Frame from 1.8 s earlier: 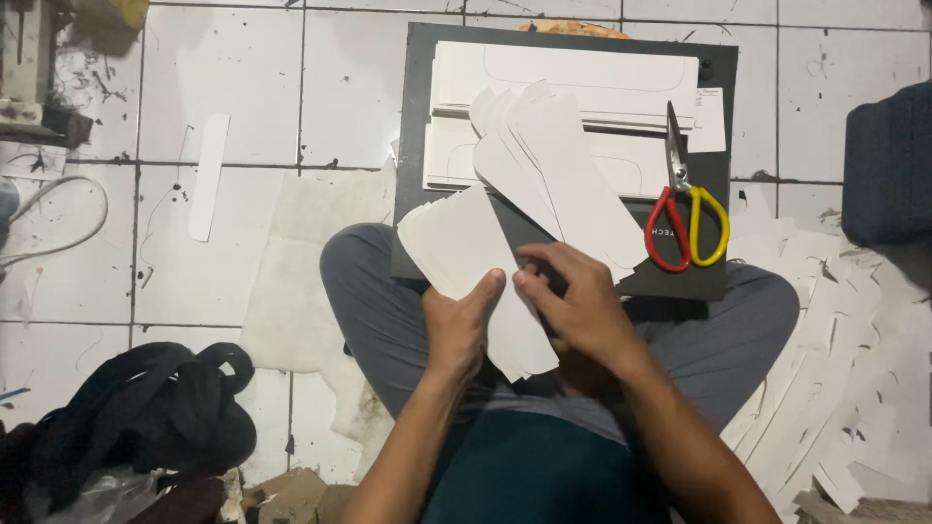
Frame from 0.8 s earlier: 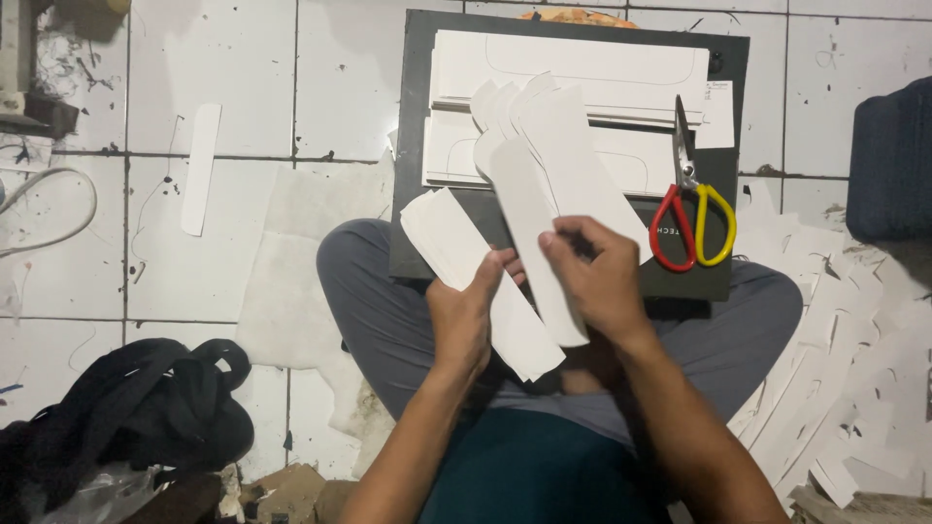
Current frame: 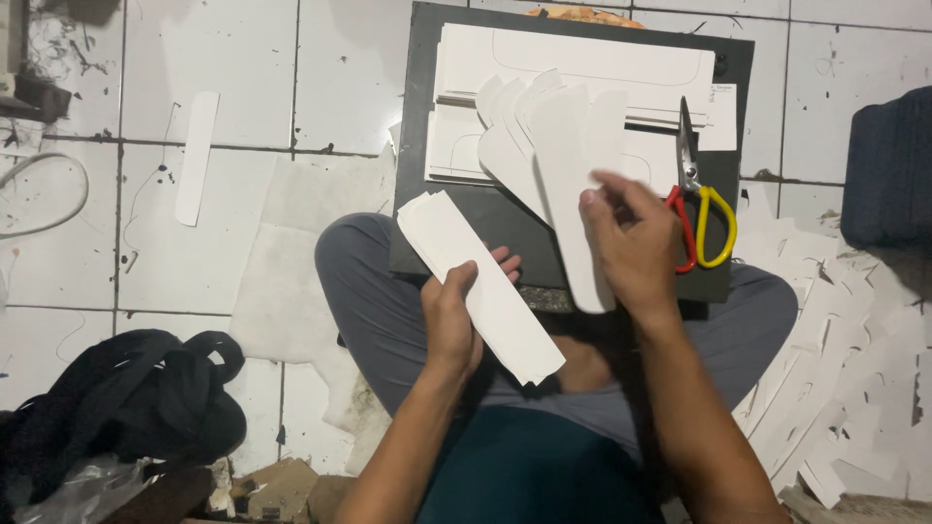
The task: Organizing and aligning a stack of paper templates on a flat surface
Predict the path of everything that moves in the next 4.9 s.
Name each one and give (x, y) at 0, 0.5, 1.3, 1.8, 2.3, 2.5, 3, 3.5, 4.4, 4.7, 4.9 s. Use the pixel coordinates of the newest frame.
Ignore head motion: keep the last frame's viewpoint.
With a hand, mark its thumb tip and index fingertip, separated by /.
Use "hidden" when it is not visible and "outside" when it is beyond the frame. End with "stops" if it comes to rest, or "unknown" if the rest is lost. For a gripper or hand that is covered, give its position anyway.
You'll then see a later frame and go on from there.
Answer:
stack of rounded white paper strips: (479, 287) (487, 284) (467, 277) (479, 279) (491, 281) (501, 282) (480, 271) (475, 266) (494, 259) (466, 274) (465, 278)
left hand: (472, 260)/(482, 247) (483, 247)/(483, 261) (475, 240)/(477, 243) (466, 254)/(474, 236) (510, 256)/(497, 263) (502, 247)/(502, 261) (497, 260)/(483, 257) (474, 248)/(478, 237) (482, 243)/(482, 257) (477, 240)/(482, 241) (458, 246)/(467, 238)
right hand: (585, 197)/(590, 181) (518, 257)/(524, 249) (552, 234)/(555, 219) (561, 219)/(562, 198) (512, 271)/(507, 250) (528, 278)/(528, 252) (554, 235)/(568, 206) (585, 187)/(623, 145) (529, 249)/(533, 239) (550, 234)/(549, 221) (590, 189)/(594, 167)

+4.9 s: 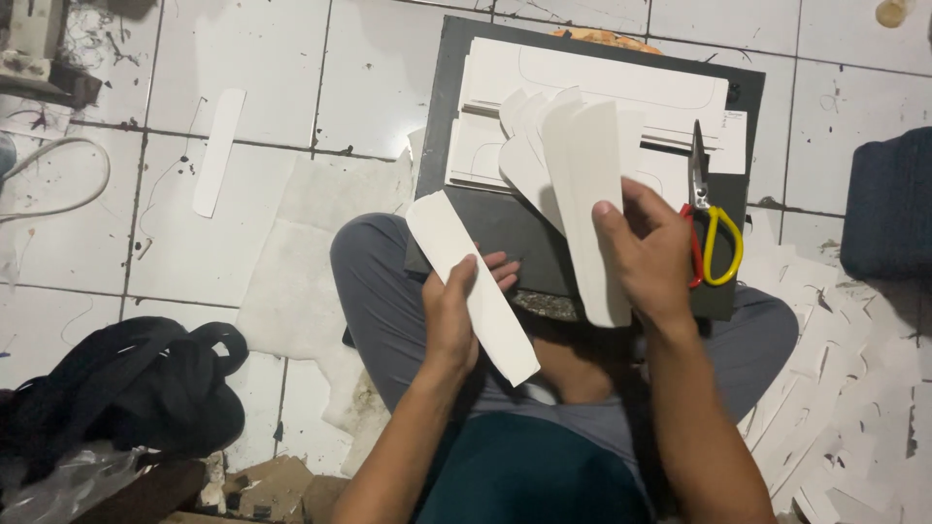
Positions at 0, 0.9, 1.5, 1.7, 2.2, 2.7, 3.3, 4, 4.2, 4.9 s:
stack of rounded white paper strips: (472, 287) (482, 276) (497, 237) (543, 212) (579, 183) (586, 191) (557, 221) (554, 240) stops
left hand: (467, 254)/(474, 248) (474, 261)/(486, 237) (510, 246)/(515, 241) (561, 248)/(520, 211) (576, 239)/(537, 207) (573, 232)/(546, 196) (473, 274)/(418, 232) (492, 242)/(468, 202) (484, 244)/(460, 213) (493, 242)/(493, 206)
right hand: (599, 205)/(602, 185) (614, 186)/(615, 162) (517, 291)/(527, 237) (547, 264)/(566, 205) (569, 211)/(611, 162) (574, 202)/(604, 159) (543, 230)/(544, 188) (538, 247)/(520, 211) (575, 253)/(586, 222) (594, 258)/(611, 220)

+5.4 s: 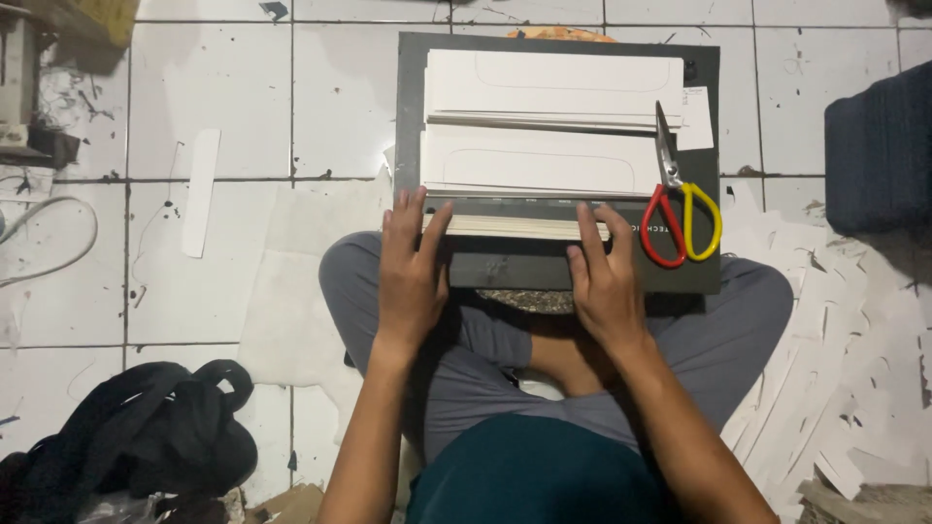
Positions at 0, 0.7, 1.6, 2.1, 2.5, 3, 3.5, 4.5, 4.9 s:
stack of rounded white paper strips: (510, 226) (495, 227) (512, 232) (520, 226) (515, 222) (539, 221) (541, 220) (503, 216) (502, 217)
left hand: (441, 250)/(453, 205) (436, 241)/(391, 191) (448, 244)/(434, 223) (495, 250)/(480, 202) (484, 234)/(500, 209) (454, 249)/(480, 207) (460, 272)/(481, 190) (424, 237)/(415, 199) (426, 235)/(417, 203)
right hand: (570, 246)/(577, 207) (579, 242)/(572, 211) (577, 248)/(586, 219) (570, 232)/(576, 213) (531, 245)/(541, 195) (580, 229)/(569, 200) (586, 237)/(571, 202) (560, 228)/(542, 197) (565, 230)/(545, 199)

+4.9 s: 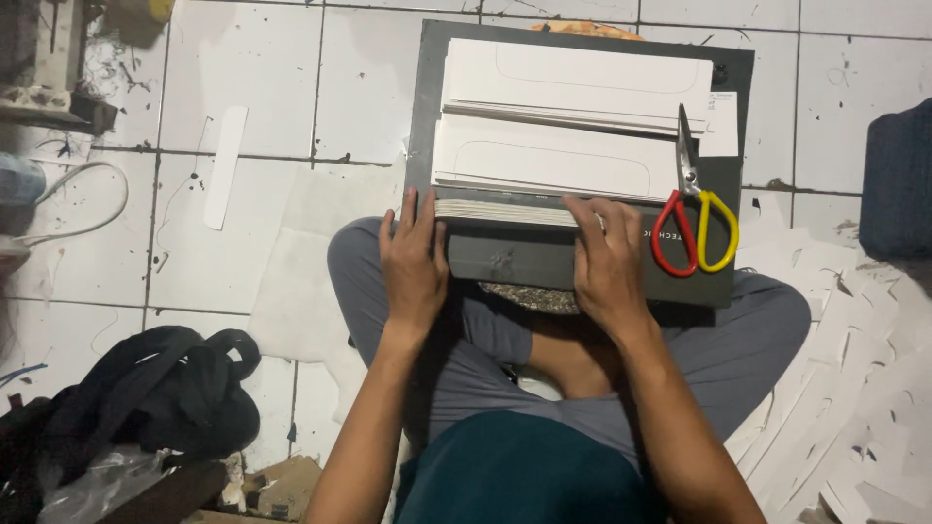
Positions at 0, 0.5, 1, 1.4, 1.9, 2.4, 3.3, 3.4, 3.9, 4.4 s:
stack of rounded white paper strips: (517, 214) (515, 216) (435, 254) (396, 269) (393, 251) (398, 256) (291, 229) (257, 231) (271, 112) (281, 84)
left hand: (440, 226)/(433, 193) (442, 228)/(437, 203) (422, 259)/(423, 248) (401, 271)/(406, 259) (385, 265)/(406, 243) (415, 280)/(406, 244) (280, 252)/(290, 233) (248, 265)/(247, 257) (291, 280)/(276, 274) (280, 280)/(263, 273)
right hand: (580, 232)/(562, 199) (584, 237)/(572, 204) (491, 303)/(497, 263) (468, 327)/(459, 310) (460, 317)/(447, 306) (474, 323)/(452, 316) (364, 280)/(366, 284) (324, 277)/(328, 281) (297, 159)/(301, 170) (312, 142)/(316, 151)

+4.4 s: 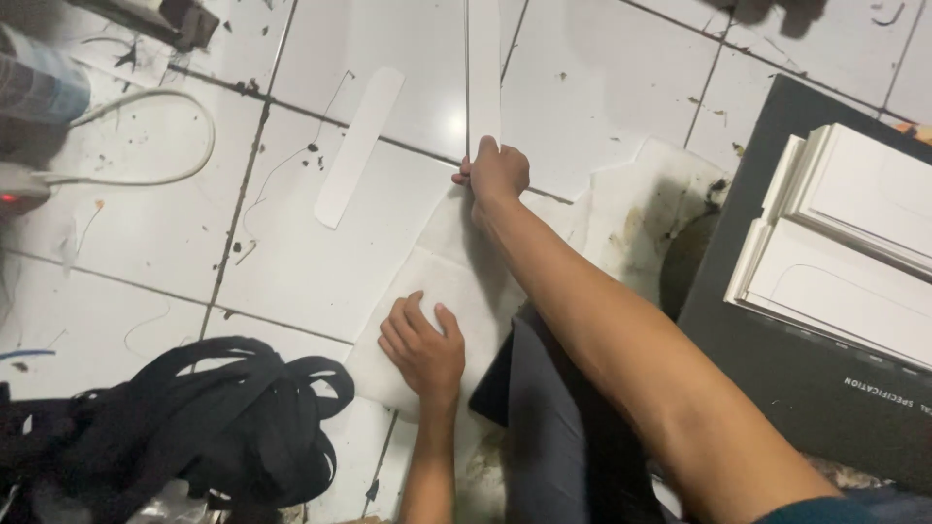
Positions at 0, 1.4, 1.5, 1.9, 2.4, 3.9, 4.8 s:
stack of rounded white paper strips: (484, 73) (651, 53) stops
red and yellow scissors: hidden (853, 328) (832, 327) (878, 327) (881, 344) (899, 367) (899, 367)
stack of rectangular white template sheets: (845, 297) (845, 297) (845, 297) (845, 297) (822, 283) (871, 262) (813, 216)
stack of rectangular white template sheets: (881, 201) (881, 201) (881, 201) (881, 201) (881, 201) (881, 201) (828, 175)
left hand: (437, 304)/(418, 292) (495, 333)/(478, 309) (577, 314)/(578, 284) (661, 270)/(677, 240) (680, 261)/(673, 214) (773, 220)/(776, 167) (759, 205)/(731, 159)
right hand: (489, 146)/(481, 152) (846, 374)/(877, 340) (836, 381)/(890, 343) (876, 374)/(931, 352) (868, 355)/(903, 328) outside (857, 261)/(857, 170)

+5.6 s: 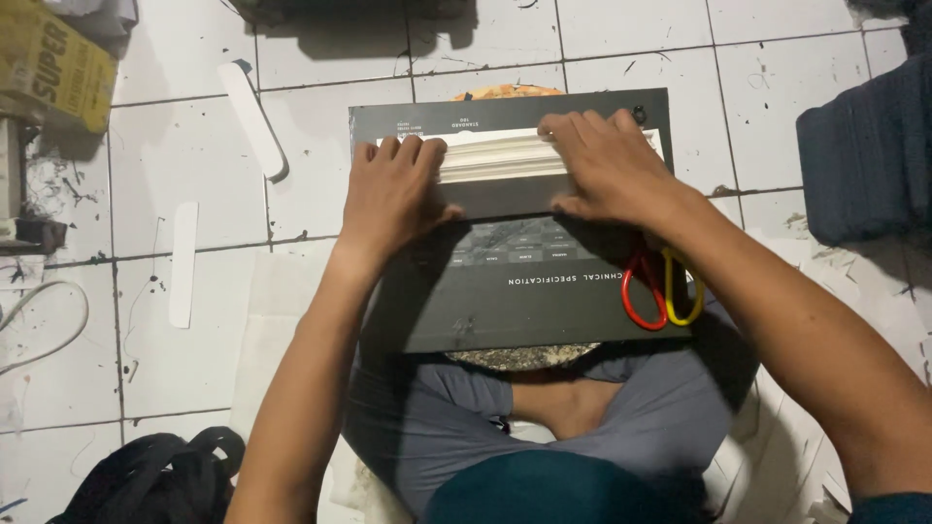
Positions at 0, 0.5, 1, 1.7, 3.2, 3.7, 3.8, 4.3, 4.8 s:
stack of rectangular white template sheets: (502, 175) (499, 225) (505, 195) (505, 193) (493, 222) (497, 219) (496, 222) (486, 228) (484, 250)
stack of rectangular white template sheets: (502, 147) (497, 217) (492, 162) (489, 160) (476, 214) (492, 212) (490, 216) (475, 228) (477, 252)
left hand: (449, 213)/(439, 149) (436, 231)/(435, 206) (445, 224)/(439, 157) (451, 231)/(429, 165) (407, 248)/(362, 198) (407, 259)/(361, 205) (405, 258)/(365, 208) (414, 263)/(382, 220) (370, 278)/(304, 216)
right hand: (561, 205)/(544, 125) (573, 231)/(540, 186) (551, 225)/(542, 147) (551, 228)/(546, 150) (566, 239)/(620, 144) (586, 232)/(630, 157) (590, 230)/(628, 159) (560, 238)/(542, 163) (550, 290)/(552, 232)

